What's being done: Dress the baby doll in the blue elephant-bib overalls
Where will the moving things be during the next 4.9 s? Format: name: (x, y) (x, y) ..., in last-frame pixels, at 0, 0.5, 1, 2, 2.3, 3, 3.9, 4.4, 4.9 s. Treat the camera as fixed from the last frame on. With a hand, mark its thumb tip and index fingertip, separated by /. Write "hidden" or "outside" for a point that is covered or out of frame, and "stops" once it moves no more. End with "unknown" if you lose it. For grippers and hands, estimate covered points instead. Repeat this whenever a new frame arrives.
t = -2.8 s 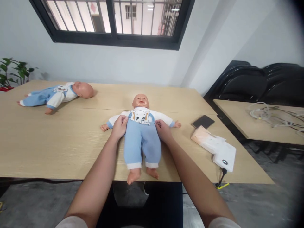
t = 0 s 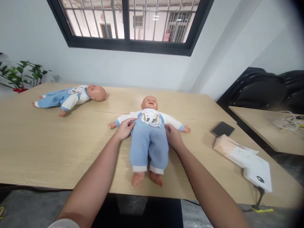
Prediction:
left hand: (137, 122)/(138, 119) (140, 121)/(138, 121) (137, 118)/(135, 118) (129, 120)/(126, 118) (135, 130)/(134, 127) (132, 133)/(129, 137) (131, 118)/(131, 122) (129, 118)/(128, 121) (130, 121)/(130, 116)
right hand: (164, 127)/(162, 128) (135, 107)/(134, 109) (127, 119)/(126, 116) (137, 116)/(137, 116) (140, 110)/(139, 111) (133, 113)/(136, 113) (134, 111)/(136, 114) (135, 110)/(134, 113) unknown

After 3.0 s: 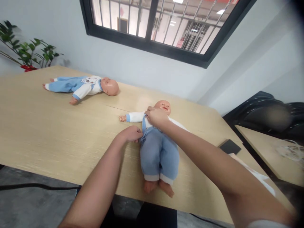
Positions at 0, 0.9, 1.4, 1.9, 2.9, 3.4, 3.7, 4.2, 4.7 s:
left hand: (142, 136)/(139, 139) (145, 120)/(144, 124) (143, 120)/(142, 123) (143, 123)/(143, 118) (142, 127)/(140, 127) (141, 135)/(144, 135) (142, 131)/(142, 132) (145, 123)/(144, 123) (140, 123)/(140, 122)

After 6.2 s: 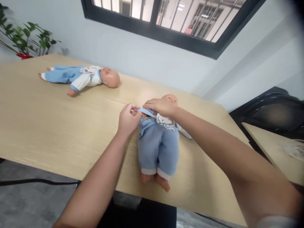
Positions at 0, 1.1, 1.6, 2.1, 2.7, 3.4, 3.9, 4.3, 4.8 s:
baby doll in white shirt: (160, 133) (160, 135) (160, 135) (161, 135) (159, 138) (156, 142) (156, 142) (155, 142) (154, 144)
blue elephant-bib overalls: (159, 143) (159, 145) (159, 145) (159, 146) (156, 150) (153, 154) (153, 155) (152, 155) (152, 157)
left hand: (140, 113)/(139, 110) (143, 111)/(143, 110) (142, 110)/(144, 112) (149, 108)/(149, 110) (152, 111)/(151, 110) (150, 113)/(151, 116) (146, 129)/(148, 126) (144, 126)/(139, 116) (140, 129)/(133, 131)
right hand: (152, 111)/(143, 110) (146, 111)/(154, 120) (148, 108)/(149, 113) (152, 103)/(152, 110) (156, 105)/(156, 112) (156, 112)/(155, 117) unknown

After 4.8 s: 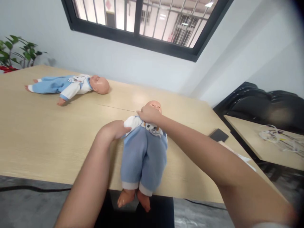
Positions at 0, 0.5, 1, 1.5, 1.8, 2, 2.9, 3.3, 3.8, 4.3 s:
baby doll in white shirt: (146, 142) (146, 143) (147, 143) (153, 142) (155, 142) (156, 142) stops
blue elephant-bib overalls: (144, 154) (144, 155) (146, 156) (153, 156) (156, 156) (158, 156) stops
left hand: (131, 129)/(125, 132) (139, 119)/(140, 119) (164, 127)/(167, 130) (173, 124)/(172, 124) (168, 129)/(171, 126) (174, 131)/(175, 127) (172, 129)/(172, 129) (171, 128)/(173, 127) (172, 127)/(176, 128) (169, 123)/(173, 125)
right hand: (139, 110)/(143, 114) (177, 133)/(177, 132) (176, 135)/(179, 132) (173, 134)/(174, 138) (178, 134)/(180, 137) (178, 134)/(175, 136) (176, 134)/(177, 140) (175, 137)/(177, 137) (177, 136)/(178, 135) (179, 134)/(177, 137)

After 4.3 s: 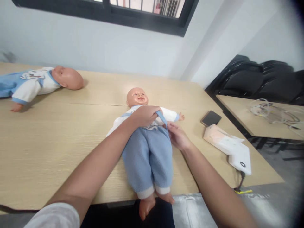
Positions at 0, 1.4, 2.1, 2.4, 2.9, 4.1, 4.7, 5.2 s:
baby doll in white shirt: (145, 137) (136, 139) (136, 139) (135, 137) (135, 138) (135, 141) (138, 145) (139, 146)
blue elephant-bib overalls: (147, 151) (136, 155) (136, 152) (136, 151) (136, 151) (136, 155) (141, 159) (141, 160)
left hand: (156, 114)/(161, 115) (154, 123)/(161, 125) (157, 117)/(161, 119) (157, 117)/(159, 117) (154, 117)/(157, 112) (153, 130)/(143, 136) (148, 136)/(136, 143) (157, 131)/(145, 125)
right hand: (167, 124)/(166, 128) (178, 118)/(179, 112) (156, 127)/(153, 120) (161, 125)/(156, 122) unknown

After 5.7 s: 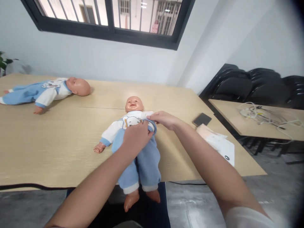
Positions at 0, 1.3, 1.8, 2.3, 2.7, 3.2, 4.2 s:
baby doll in white shirt: (136, 141) (135, 145) (134, 147) stops
blue elephant-bib overalls: (137, 152) (135, 157) (134, 160) (136, 161) stops
right hand: (147, 116)/(150, 121) (145, 116)/(143, 120) (156, 131)/(150, 134) (155, 129)/(150, 134) (154, 128)/(153, 133) (154, 127)/(153, 132) (155, 124)/(154, 126)

